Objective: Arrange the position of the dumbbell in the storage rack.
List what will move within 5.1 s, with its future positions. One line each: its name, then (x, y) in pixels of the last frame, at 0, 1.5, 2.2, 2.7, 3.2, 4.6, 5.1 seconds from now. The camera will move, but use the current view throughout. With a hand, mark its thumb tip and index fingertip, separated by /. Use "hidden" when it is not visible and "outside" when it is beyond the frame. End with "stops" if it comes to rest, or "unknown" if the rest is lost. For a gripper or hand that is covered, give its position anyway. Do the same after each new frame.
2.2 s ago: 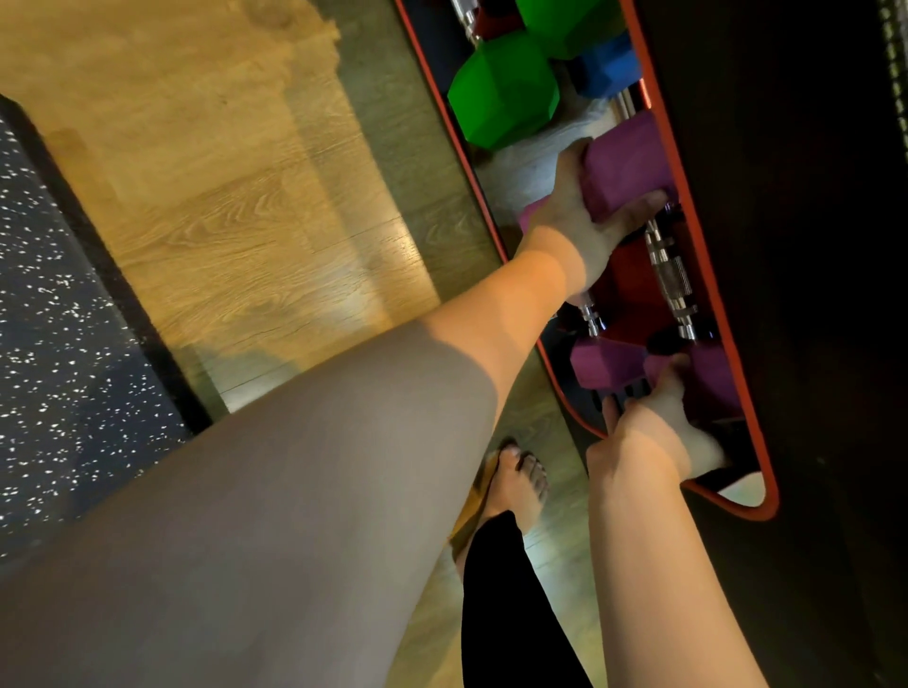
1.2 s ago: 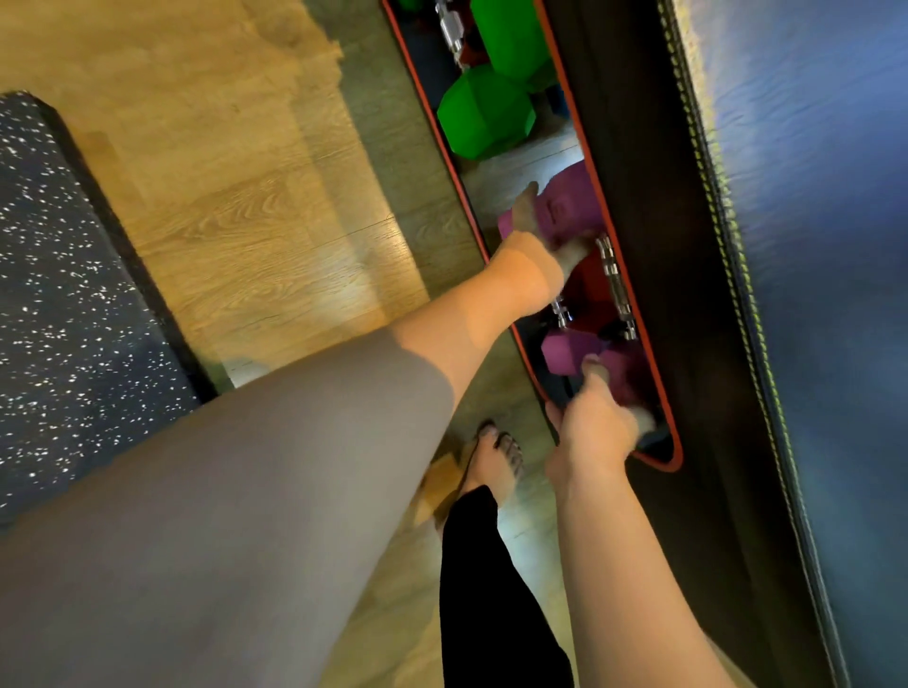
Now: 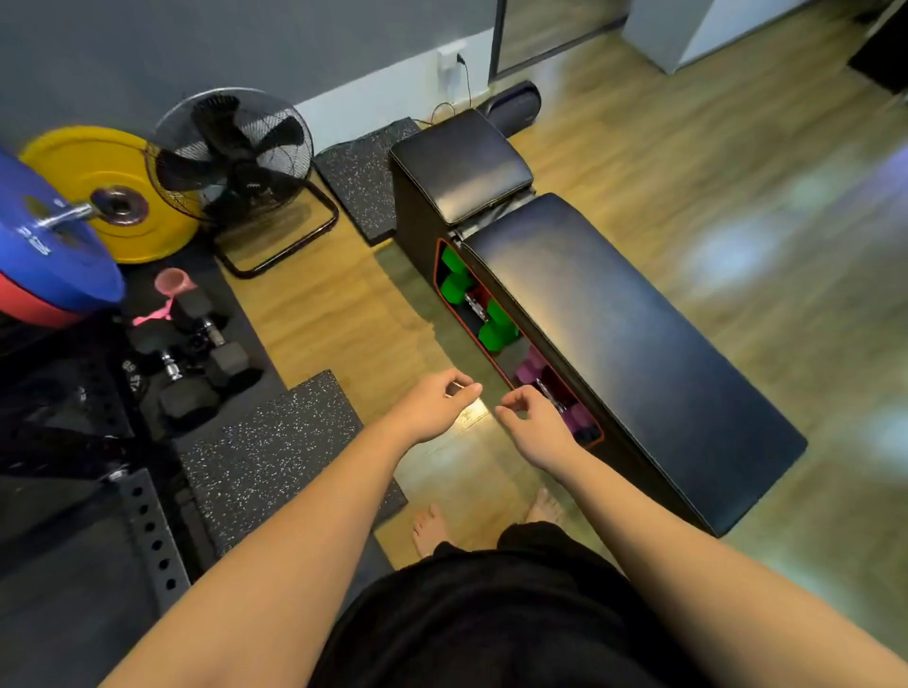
left hand: (479, 384)/(476, 389) outside/(906, 449) outside outside outside (668, 127)/(665, 127) (570, 244)/(578, 270)
right hand: (496, 407)/(501, 405) outside outside outside outside (662, 100)/(662, 99) (557, 216)/(544, 214)

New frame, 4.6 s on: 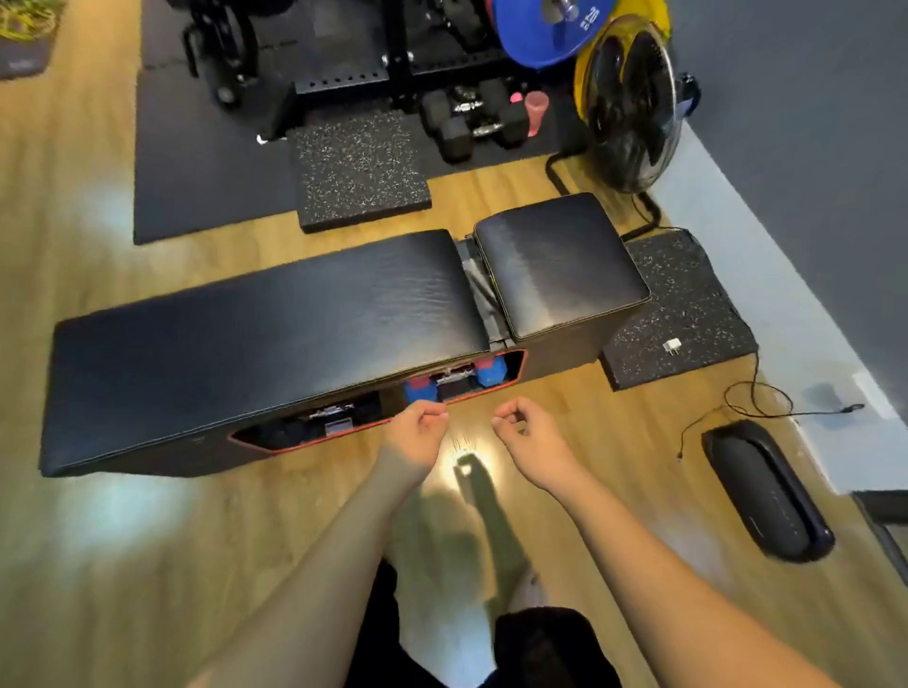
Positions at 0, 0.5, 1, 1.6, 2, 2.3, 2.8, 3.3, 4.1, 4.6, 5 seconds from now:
pink dumbbell: (451, 370) (451, 370) (448, 350) (448, 344) (446, 344) (445, 335) stops
large black hex dumbbell: (326, 413) (326, 413) (326, 413) (326, 413) (326, 413) (326, 413) (326, 413) (326, 413) (326, 413) (310, 410) (310, 404)
left hand: (447, 419)/(450, 418) (439, 391)/(408, 394) (436, 368)/(424, 370) (438, 364)/(414, 372) (441, 370)/(430, 387) (441, 375)/(433, 391) (437, 377)/(430, 389) (437, 377)/(432, 388) (322, 427)/(321, 425) (304, 408)/(245, 412) (293, 405)/(243, 414)
right hand: (495, 424)/(495, 421) (480, 385)/(491, 374) (466, 359)/(494, 337) (468, 356)/(498, 338) (464, 361)/(500, 337) (462, 370)/(489, 354) (468, 368)/(494, 346) (468, 369)/(496, 344) (361, 431)/(370, 420) (323, 411)/(353, 398) (327, 407)/(356, 377)

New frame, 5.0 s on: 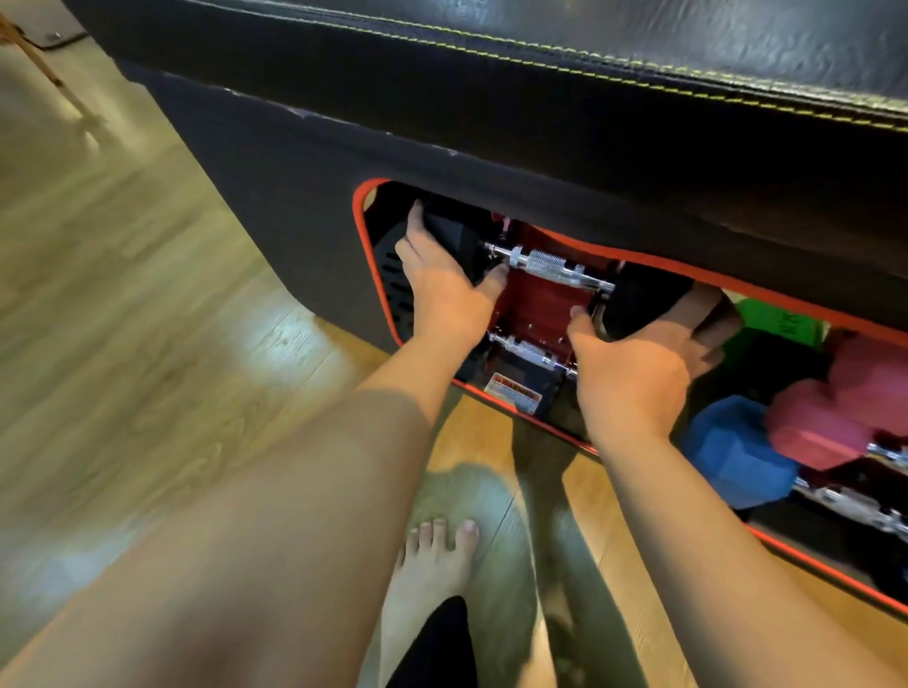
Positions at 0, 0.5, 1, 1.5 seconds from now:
left hand: (502, 263)/(416, 206) (507, 271)/(417, 208) (503, 365)/(447, 288) (499, 350)/(455, 287)
right hand: (574, 306)/(691, 292) (602, 298)/(679, 303) (546, 379)/(621, 356) (555, 375)/(612, 363)

